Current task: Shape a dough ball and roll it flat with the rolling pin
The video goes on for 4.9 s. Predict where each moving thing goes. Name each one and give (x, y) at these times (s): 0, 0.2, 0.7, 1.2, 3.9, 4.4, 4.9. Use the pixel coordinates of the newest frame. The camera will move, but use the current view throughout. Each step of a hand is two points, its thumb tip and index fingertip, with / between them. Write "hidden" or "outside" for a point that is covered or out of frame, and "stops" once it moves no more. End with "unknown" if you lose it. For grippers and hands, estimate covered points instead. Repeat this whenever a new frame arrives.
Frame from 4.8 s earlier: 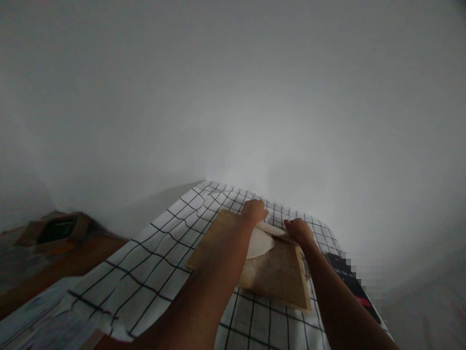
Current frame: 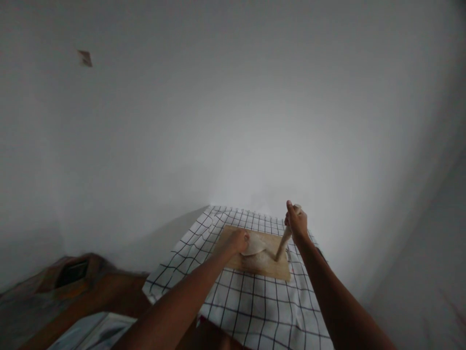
wooden rolling pin: (288, 233) (288, 237) (283, 234) (275, 232) (260, 245) (266, 240) (268, 244)
left hand: (246, 244)/(250, 238) (251, 247)/(255, 245) (251, 257)/(260, 252) (261, 246)/(265, 233) unknown
right hand: (288, 202)/(289, 215) (288, 205)/(290, 218) (283, 204)/(286, 215) (291, 213)/(291, 216) (273, 239)/(274, 237) (277, 227)/(285, 227) (280, 237)/(281, 235)

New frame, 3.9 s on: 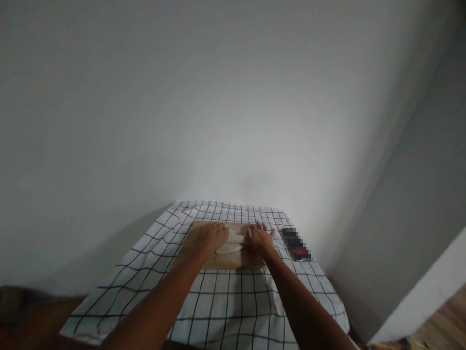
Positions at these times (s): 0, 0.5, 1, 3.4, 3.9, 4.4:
right hand: (249, 230)/(250, 228) (253, 217)/(262, 215) (257, 226)/(257, 224) (257, 225)/(268, 217) (256, 222)/(261, 216) (252, 236)/(252, 235)

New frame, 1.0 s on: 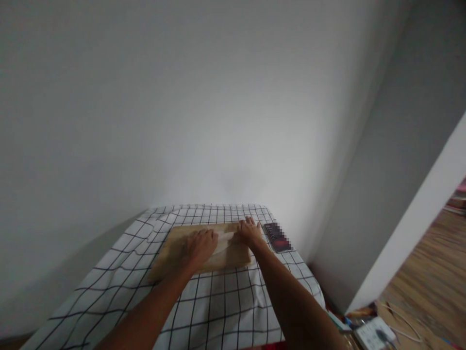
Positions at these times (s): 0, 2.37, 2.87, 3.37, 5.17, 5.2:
wooden rolling pin: (226, 236) (225, 234) (226, 235) (219, 243) (224, 232) (224, 233)
right hand: (239, 225)/(240, 223) (239, 224)/(250, 215) (239, 221)/(243, 215) (235, 236)/(235, 234) (237, 216)/(238, 216) (237, 215)/(238, 215)

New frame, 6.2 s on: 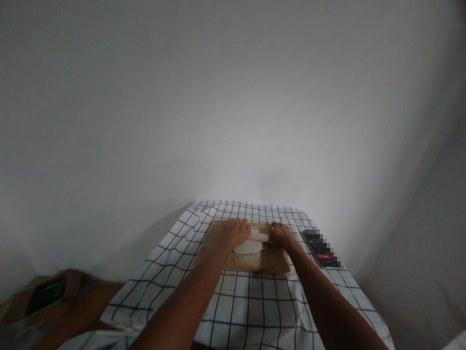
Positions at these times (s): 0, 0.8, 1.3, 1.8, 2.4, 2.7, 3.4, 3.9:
wooden rolling pin: (258, 237) (257, 247) (258, 256) (258, 250) (258, 243) (258, 243) (259, 250) (259, 255)
left hand: (247, 227)/(246, 224) (246, 246)/(248, 237) (243, 261)/(248, 248) (247, 248)/(247, 240) (247, 234)/(247, 229) (248, 236)/(246, 226) (248, 244)/(247, 229) (248, 252)/(249, 236)
right hand: (272, 233)/(270, 228) (276, 246)/(273, 243) (275, 250)/(273, 248) (275, 242)/(273, 240) (269, 236)/(265, 231) unknown

